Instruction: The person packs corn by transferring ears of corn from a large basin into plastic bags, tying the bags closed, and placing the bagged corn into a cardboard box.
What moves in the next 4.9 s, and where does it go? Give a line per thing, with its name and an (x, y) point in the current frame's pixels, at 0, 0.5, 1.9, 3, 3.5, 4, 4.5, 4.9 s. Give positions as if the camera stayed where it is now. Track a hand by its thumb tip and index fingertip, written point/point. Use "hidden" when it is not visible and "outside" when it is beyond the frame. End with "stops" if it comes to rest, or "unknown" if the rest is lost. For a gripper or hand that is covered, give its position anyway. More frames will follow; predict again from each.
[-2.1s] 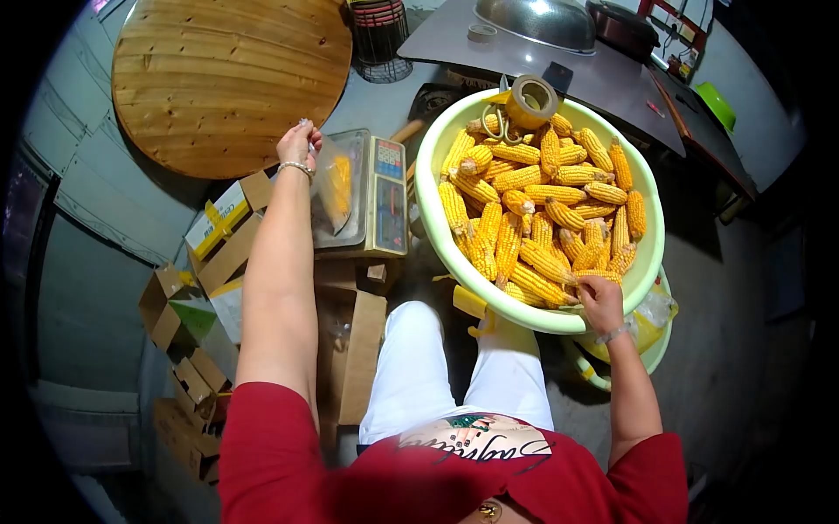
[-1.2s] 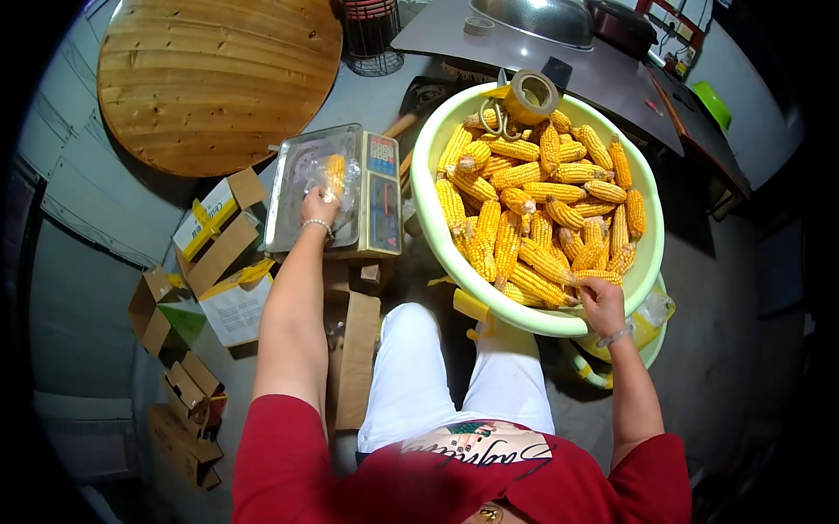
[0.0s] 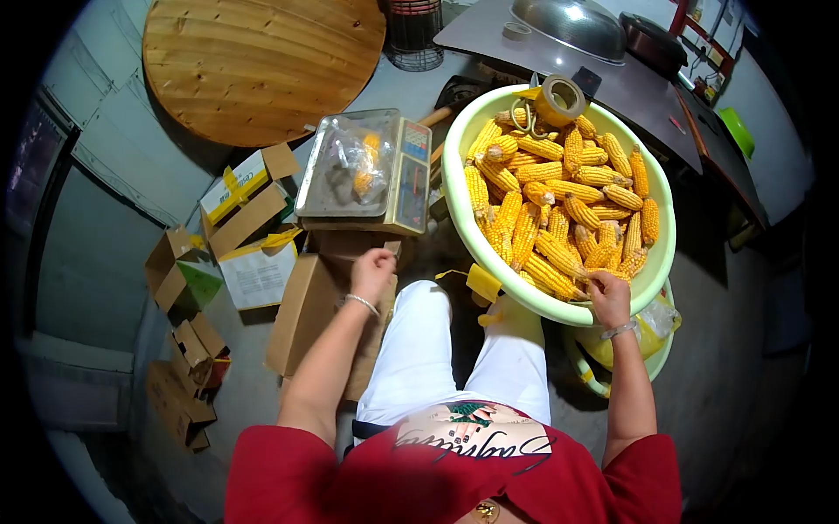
left hand: (391, 257)/(392, 256) (438, 297)/(438, 298) (426, 294)/(426, 298) (348, 206)/(351, 210) (323, 155)/(328, 170) (338, 144)/(325, 148) (332, 104)/(328, 110) (341, 102)/(342, 113)

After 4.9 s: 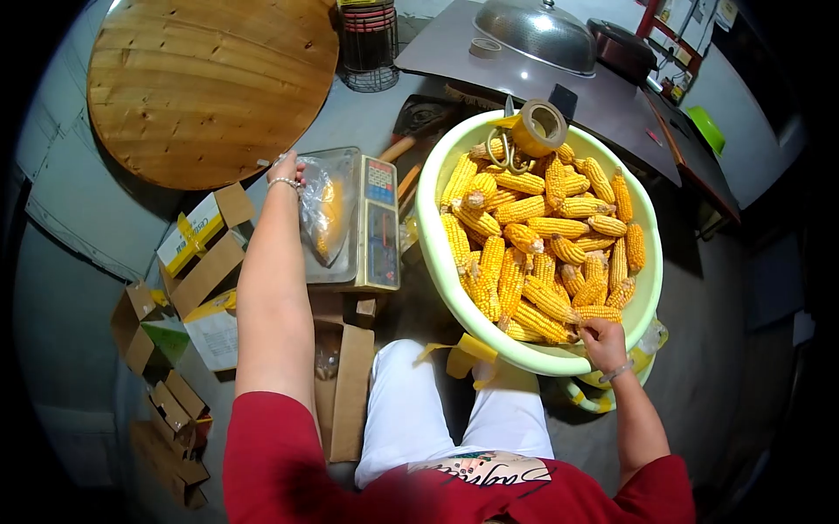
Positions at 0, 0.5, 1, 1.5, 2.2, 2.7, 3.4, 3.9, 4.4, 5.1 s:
clear plastic bag of corn: (324, 212) (331, 203) (503, 194) (572, 330) (559, 344) (559, 347) (556, 338) (550, 335) (555, 336) (561, 338)
left hand: (295, 147)/(297, 159) (323, 119)/(325, 125) (525, 103)/(526, 109) (611, 302)/(601, 308) (605, 329)/(613, 323) (581, 334)/(588, 316) (559, 327)/(569, 310) (541, 315)/(542, 310) (560, 317)/(557, 312) (576, 326)/(566, 331)
right hand: (584, 332)/(584, 328) (585, 332)/(584, 328) (593, 327)/(591, 323) (605, 332)/(614, 299) (569, 329)/(570, 328) (585, 323)/(570, 341) (577, 329)/(576, 323) (573, 334)/(575, 328) (567, 326)/(567, 317) (594, 318)/(590, 314)

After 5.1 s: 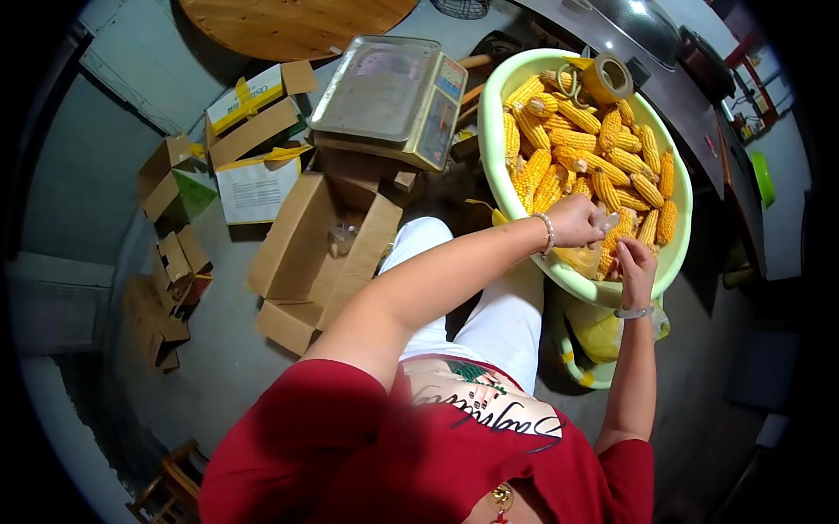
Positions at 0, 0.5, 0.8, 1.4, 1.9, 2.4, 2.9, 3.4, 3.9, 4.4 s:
clear plastic bag of corn: (583, 254) (452, 156) (319, 190) (321, 264) (338, 252) (347, 223) stops
left hand: (603, 236)/(592, 239) (466, 109)/(472, 108) (322, 162)/(326, 159) (312, 239)/(312, 239) (329, 236)/(329, 235) (362, 217)/(360, 215) (361, 228)/(358, 227) (345, 222)/(338, 214) (365, 222)/(365, 223) (355, 233)/(355, 229)
right hand: (618, 245)/(616, 241) (609, 254)/(606, 253) (603, 253)/(601, 253) (600, 254)/(598, 256) (598, 255)/(597, 257) (599, 258)/(597, 261) stops

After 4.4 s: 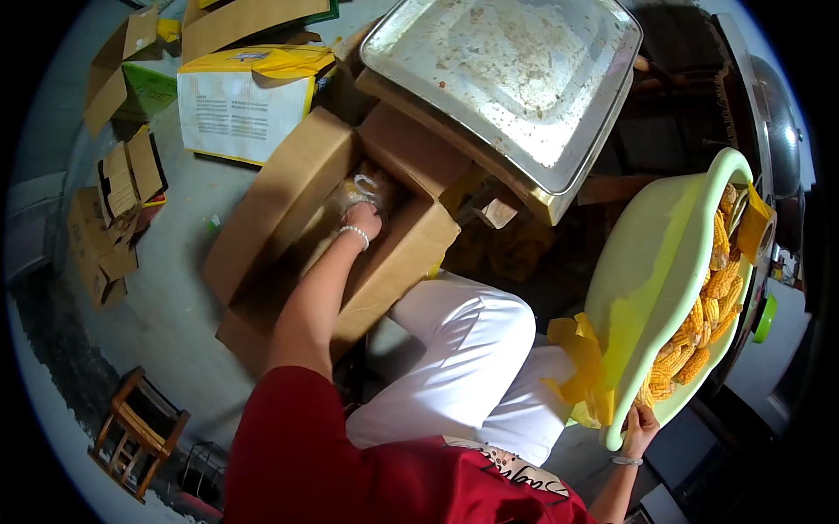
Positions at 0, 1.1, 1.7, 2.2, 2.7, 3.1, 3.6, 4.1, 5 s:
clear plastic bag of corn: (359, 196) (353, 201) (370, 234) stops
left hand: (372, 215)/(372, 204) (353, 219)/(348, 216) (376, 215)/(379, 209) (526, 334)/(529, 327) (541, 350)/(539, 339) (546, 352)/(540, 345) (547, 347)/(540, 338) (549, 342)/(541, 331) (542, 327)/(547, 314)
right hand: (635, 407)/(631, 407) (633, 408)/(630, 407) (637, 410)/(634, 411) (655, 424)/(643, 429) (651, 452)/(654, 448) (627, 427)/(636, 423) (607, 419)/(613, 411) (627, 412)/(636, 408) (668, 475)/(673, 472)

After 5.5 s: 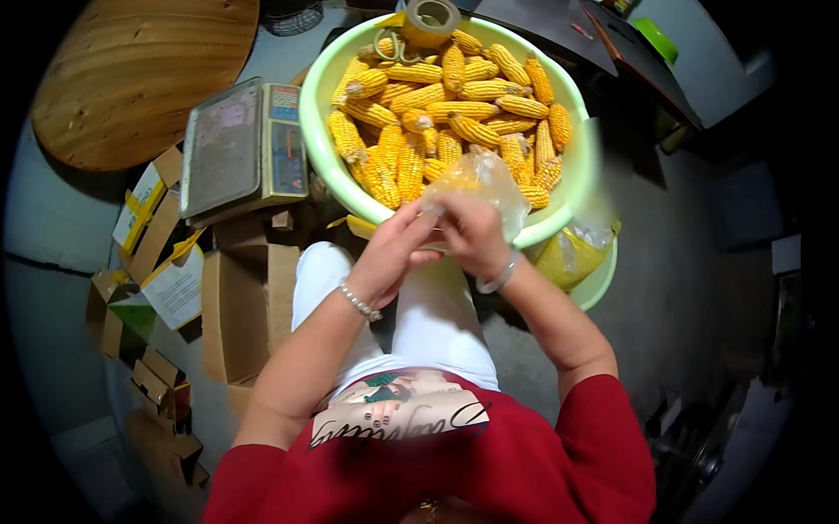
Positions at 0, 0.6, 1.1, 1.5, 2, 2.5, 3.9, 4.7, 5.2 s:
clear plastic bag: (480, 191) (423, 191) (418, 189) (450, 182) (442, 183) (440, 182) (449, 147) (431, 151) (437, 133)
ear of corn: (418, 97) (418, 97) (418, 97) (418, 97) (409, 97) (415, 98) (447, 145) (431, 150) (436, 151)
left hand: (422, 212)/(434, 203) (377, 188)/(382, 196) (378, 170)/(371, 169) (393, 163)/(384, 163) (393, 163)/(385, 165) (401, 165)/(387, 165) (418, 88)/(420, 103) (404, 121)/(405, 132) (388, 106)/(389, 114)
right hand: (451, 210)/(444, 199) (443, 205)/(446, 155) (462, 203)/(451, 186) (469, 131)/(463, 130) (418, 95)/(417, 91) (426, 105)/(421, 91) (454, 164)/(446, 135) (433, 165)/(437, 143) (500, 145)/(492, 146)

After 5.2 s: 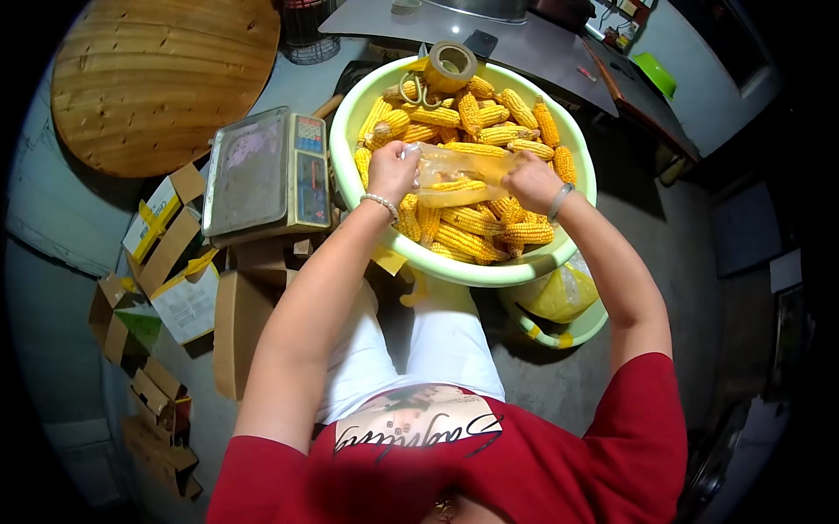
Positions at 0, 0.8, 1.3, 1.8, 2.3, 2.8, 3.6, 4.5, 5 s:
clear plastic bag: (459, 176) (454, 218) (464, 228) (473, 237) (469, 238) (376, 142) (247, 152) (243, 157) (237, 155)
ear of corn: (456, 191) (451, 246) (459, 244) (463, 252) (460, 252) (377, 177) (252, 157) stops
left hand: (418, 149)/(417, 156) (410, 148)/(404, 158) (449, 162)/(459, 150) (493, 214)/(499, 193) (497, 196)/(492, 204) (368, 43)/(371, 38) (227, 98)/(225, 95) (216, 153)/(208, 148) (215, 196)/(208, 192)
right hand: (513, 188)/(506, 188) (510, 204)/(512, 203) (512, 215)/(502, 202) (502, 200)/(495, 194) (516, 220)/(513, 212) (510, 236)/(506, 231) stops

